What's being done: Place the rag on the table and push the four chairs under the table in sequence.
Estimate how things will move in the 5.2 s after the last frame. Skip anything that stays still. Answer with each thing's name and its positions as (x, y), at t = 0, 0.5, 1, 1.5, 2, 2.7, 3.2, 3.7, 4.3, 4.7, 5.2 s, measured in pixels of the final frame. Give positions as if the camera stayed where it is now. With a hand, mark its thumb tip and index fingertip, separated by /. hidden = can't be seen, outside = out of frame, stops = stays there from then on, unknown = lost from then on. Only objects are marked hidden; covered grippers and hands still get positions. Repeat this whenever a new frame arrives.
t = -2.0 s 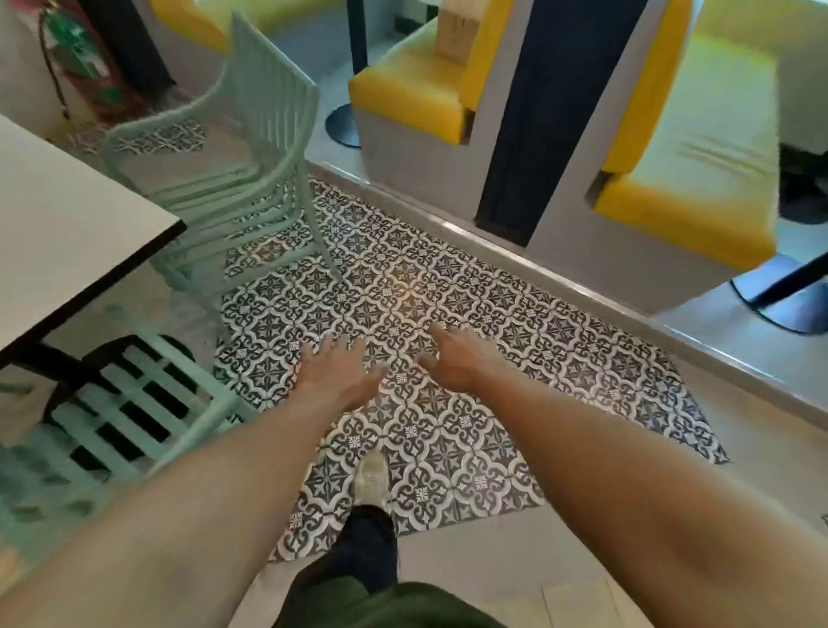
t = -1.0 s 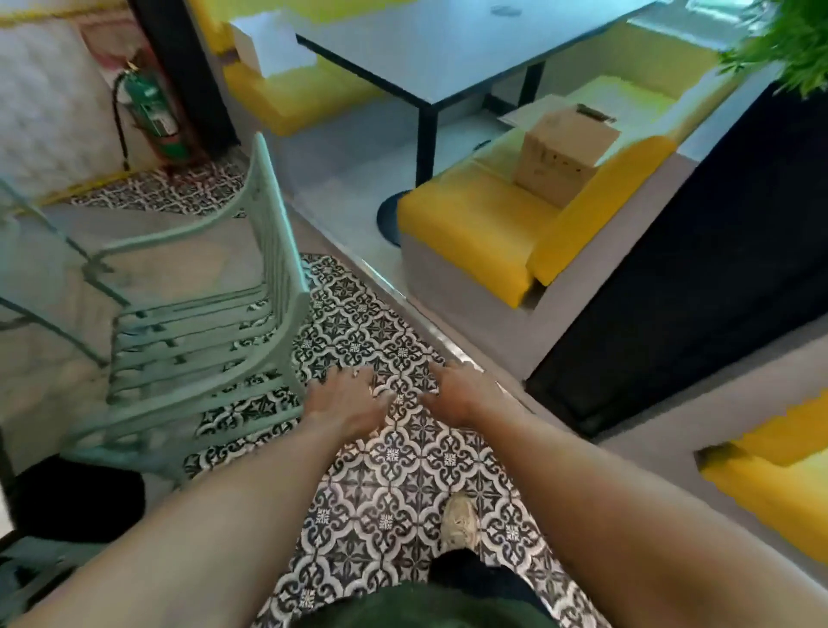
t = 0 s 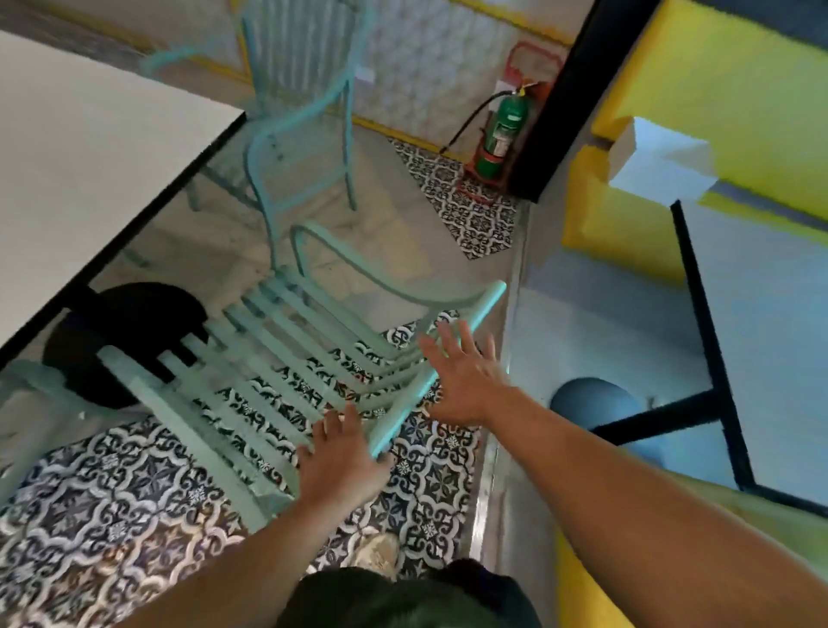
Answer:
mint green slatted armchair: (308, 386) (322, 396) (334, 403) (313, 382) (261, 351) (224, 336) (213, 333) (214, 337) (262, 188) stops
left hand: (393, 450)/(352, 400) (371, 452)/(354, 462) (429, 442)/(424, 454) (406, 414)/(404, 425) (339, 372)/(331, 383) (296, 353)/(291, 366) (285, 347)/(279, 359) (278, 358)/(271, 372) (416, 305)/(386, 253) (450, 223)/(424, 209) (476, 134)/(452, 136)
right hand: (432, 407)/(421, 328) (445, 367)/(423, 369) (463, 340)/(450, 350) (434, 321)/(410, 335) (373, 287)/(356, 296) (334, 265)/(327, 271) (325, 261)/(320, 264) (327, 274)/(319, 272) (398, 263)/(378, 227) (473, 210)/(473, 198) (499, 130)/(500, 125)

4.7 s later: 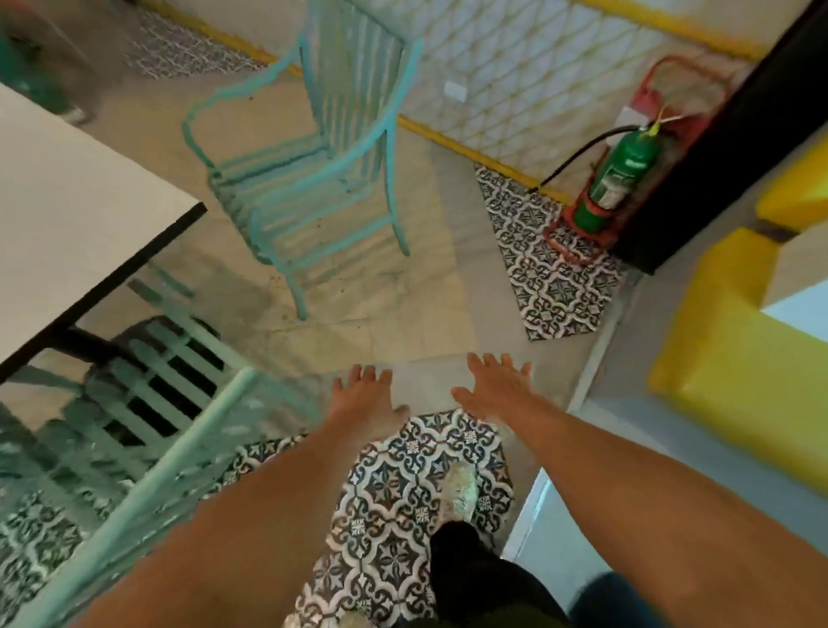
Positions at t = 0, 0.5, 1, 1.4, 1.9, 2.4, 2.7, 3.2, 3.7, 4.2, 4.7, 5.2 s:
mint green slatted armchair: (304, 175) (304, 175) (304, 175) (304, 175) (304, 175) (322, 159) (316, 163) (293, 158) (276, 166) (244, 183) (231, 191) (236, 197)
left hand: (408, 405)/(387, 364) (498, 253)/(471, 242) (505, 120)/(482, 116) (491, 49)/(466, 50) outside (387, 31)/(377, 37) (390, 40)/(375, 54) (352, 15)/(351, 31) (329, 11)/(336, 34) (288, 26)/(298, 49) (276, 30)/(286, 54) (282, 38)/(293, 60)
right hand: (453, 387)/(471, 353) (537, 252)/(550, 234) (541, 120)/(552, 107) (508, 47)/(512, 36) outside (357, 6)/(348, 24) (344, 2)/(339, 28) outside/(306, 11) outside/(286, 11) (243, 12)/(240, 8) (234, 21)/(230, 19) (238, 28)/(235, 24)

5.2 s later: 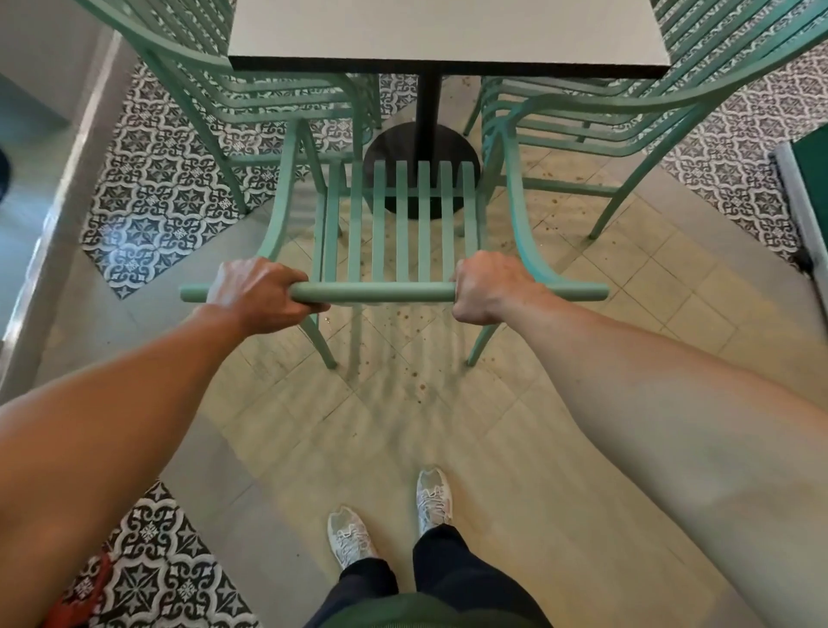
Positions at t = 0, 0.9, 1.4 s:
mint green slatted armchair: (400, 238) (404, 208) (407, 208)
left hand: (329, 300)/(304, 294) (344, 252)/(321, 239) (346, 251)/(323, 242)
right hand: (459, 305)/(460, 300) (467, 249)/(466, 240) (470, 250)/(476, 239)

